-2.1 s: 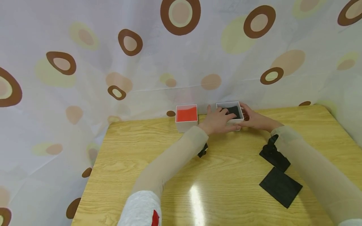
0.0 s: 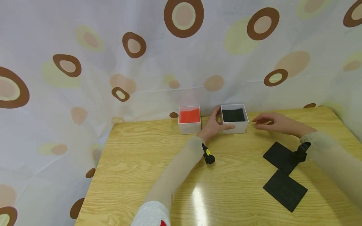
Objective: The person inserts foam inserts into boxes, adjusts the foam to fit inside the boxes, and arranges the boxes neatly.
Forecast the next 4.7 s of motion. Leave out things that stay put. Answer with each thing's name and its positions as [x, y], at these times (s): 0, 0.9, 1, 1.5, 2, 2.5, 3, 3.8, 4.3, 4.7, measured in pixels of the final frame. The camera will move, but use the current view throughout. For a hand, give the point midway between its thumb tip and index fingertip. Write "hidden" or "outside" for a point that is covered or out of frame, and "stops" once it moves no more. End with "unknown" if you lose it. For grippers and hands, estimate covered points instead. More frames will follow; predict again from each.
black foam insert: [281, 158] [281, 158] [281, 158] [281, 158] [281, 158] [282, 156] [281, 153] [279, 150] [275, 139] [269, 127]
right hand: [256, 124] [288, 142] [291, 146] [295, 157] [290, 158] [290, 158] [289, 156] [286, 153] [284, 142] [278, 129]

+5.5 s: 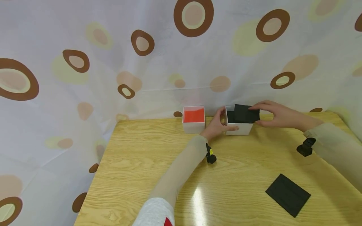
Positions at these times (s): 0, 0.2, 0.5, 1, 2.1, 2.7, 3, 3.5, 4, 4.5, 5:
black foam insert: hidden [241, 113] [239, 114] [238, 114] [238, 115] [235, 116] [234, 116] [234, 117] [234, 117] [237, 117] [238, 117]

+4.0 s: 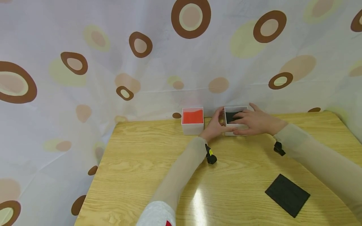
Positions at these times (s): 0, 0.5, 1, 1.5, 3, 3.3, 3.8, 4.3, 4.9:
black foam insert: [287, 195] [287, 195] [287, 195] [287, 195] [287, 194] [289, 188] [289, 180] [286, 174] [285, 168]
right hand: [234, 128] [239, 124] [254, 125] [277, 142] [283, 185] [284, 181] [286, 175] [285, 175] [290, 168]

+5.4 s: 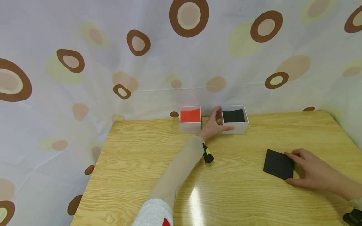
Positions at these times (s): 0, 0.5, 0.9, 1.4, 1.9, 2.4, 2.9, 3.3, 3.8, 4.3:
black foam insert: [279, 164] [275, 161] [271, 149] [265, 138] [257, 124] [244, 114] [236, 113] stops
right hand: [286, 166] [282, 161] [279, 151] [275, 141] [265, 126] [253, 115] [243, 112] [240, 114] stops

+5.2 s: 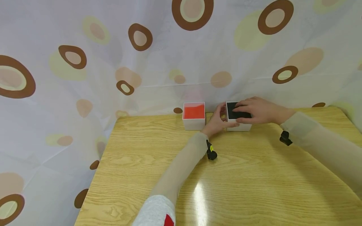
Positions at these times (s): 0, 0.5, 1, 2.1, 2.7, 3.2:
right hand: [238, 116] [237, 117] [239, 113] [240, 122] stops

